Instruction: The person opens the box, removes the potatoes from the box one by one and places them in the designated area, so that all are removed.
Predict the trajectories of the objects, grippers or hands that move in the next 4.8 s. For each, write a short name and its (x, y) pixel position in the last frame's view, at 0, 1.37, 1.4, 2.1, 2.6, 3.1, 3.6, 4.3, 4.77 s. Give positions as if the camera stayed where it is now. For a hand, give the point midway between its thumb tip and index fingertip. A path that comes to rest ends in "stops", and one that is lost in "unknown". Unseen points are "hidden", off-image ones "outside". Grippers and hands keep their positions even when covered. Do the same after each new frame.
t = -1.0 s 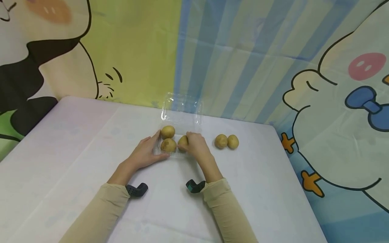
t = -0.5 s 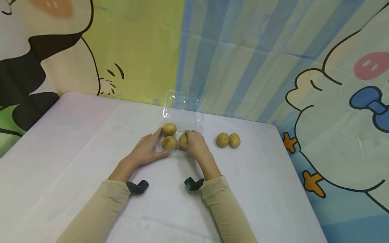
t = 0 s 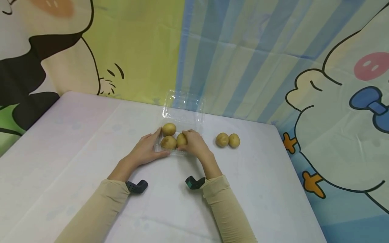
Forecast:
yellow potato: (182, 140) (181, 139) (181, 139) (183, 136) (187, 134) (193, 135) (203, 132) (221, 128) (229, 128)
right hand: (178, 140) (177, 139) (177, 139) (179, 136) (183, 134) (188, 136) (199, 133) (217, 129) (225, 128)

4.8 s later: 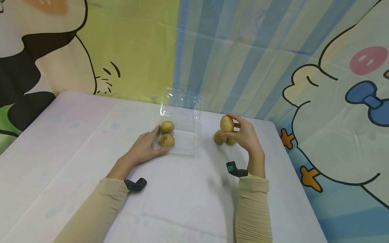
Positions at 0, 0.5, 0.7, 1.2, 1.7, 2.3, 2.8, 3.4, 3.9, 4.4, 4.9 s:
yellow potato: (227, 124) (234, 125) (237, 125) (241, 127) (244, 129) (243, 133) (244, 135) stops
right hand: (223, 125) (230, 125) (233, 125) (237, 126) (241, 128) (241, 133) (242, 135) stops

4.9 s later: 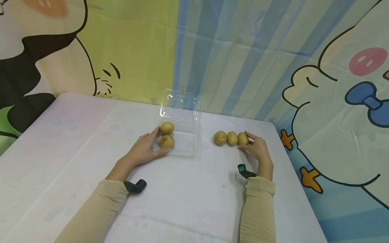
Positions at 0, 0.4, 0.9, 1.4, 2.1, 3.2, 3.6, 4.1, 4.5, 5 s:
right hand: (241, 139) (241, 139) (244, 140) (244, 140) (247, 136) (209, 117) (190, 122) (172, 133) (165, 141) (164, 142)

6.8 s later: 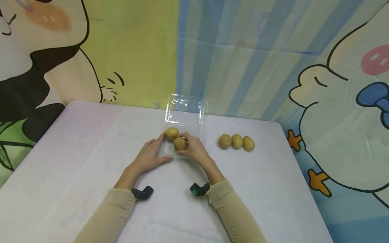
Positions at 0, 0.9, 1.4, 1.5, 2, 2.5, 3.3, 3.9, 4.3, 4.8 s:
yellow potato with brown patch: (181, 144) (181, 143) (177, 147) (177, 147) (181, 146) (184, 141) (202, 141) (215, 145) (222, 150) (225, 152)
right hand: (175, 145) (174, 143) (172, 146) (172, 146) (176, 146) (179, 142) (198, 141) (213, 145) (221, 150) (223, 154)

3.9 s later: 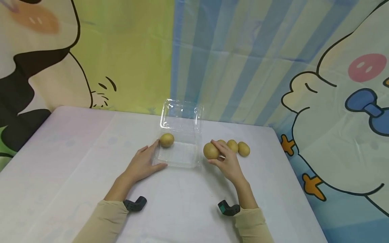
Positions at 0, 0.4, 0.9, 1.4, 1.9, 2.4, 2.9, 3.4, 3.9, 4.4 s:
yellow potato with brown patch: (211, 151) (219, 156) (221, 159) stops
right hand: (209, 151) (217, 156) (219, 160) (222, 161) (223, 162) (222, 162) (223, 161) (224, 160) (224, 160) (228, 158)

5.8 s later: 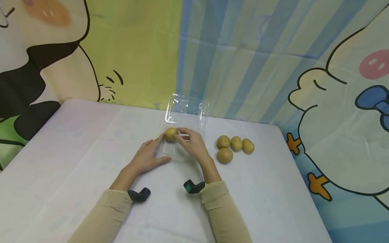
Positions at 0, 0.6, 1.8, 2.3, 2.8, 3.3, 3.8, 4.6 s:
yellow potato: (171, 134) (172, 136) (172, 147) (171, 147) (170, 146) (170, 146) (171, 145) (172, 142)
right hand: (174, 133) (171, 135) (170, 146) (168, 146) (168, 146) (167, 146) (167, 146) (169, 142)

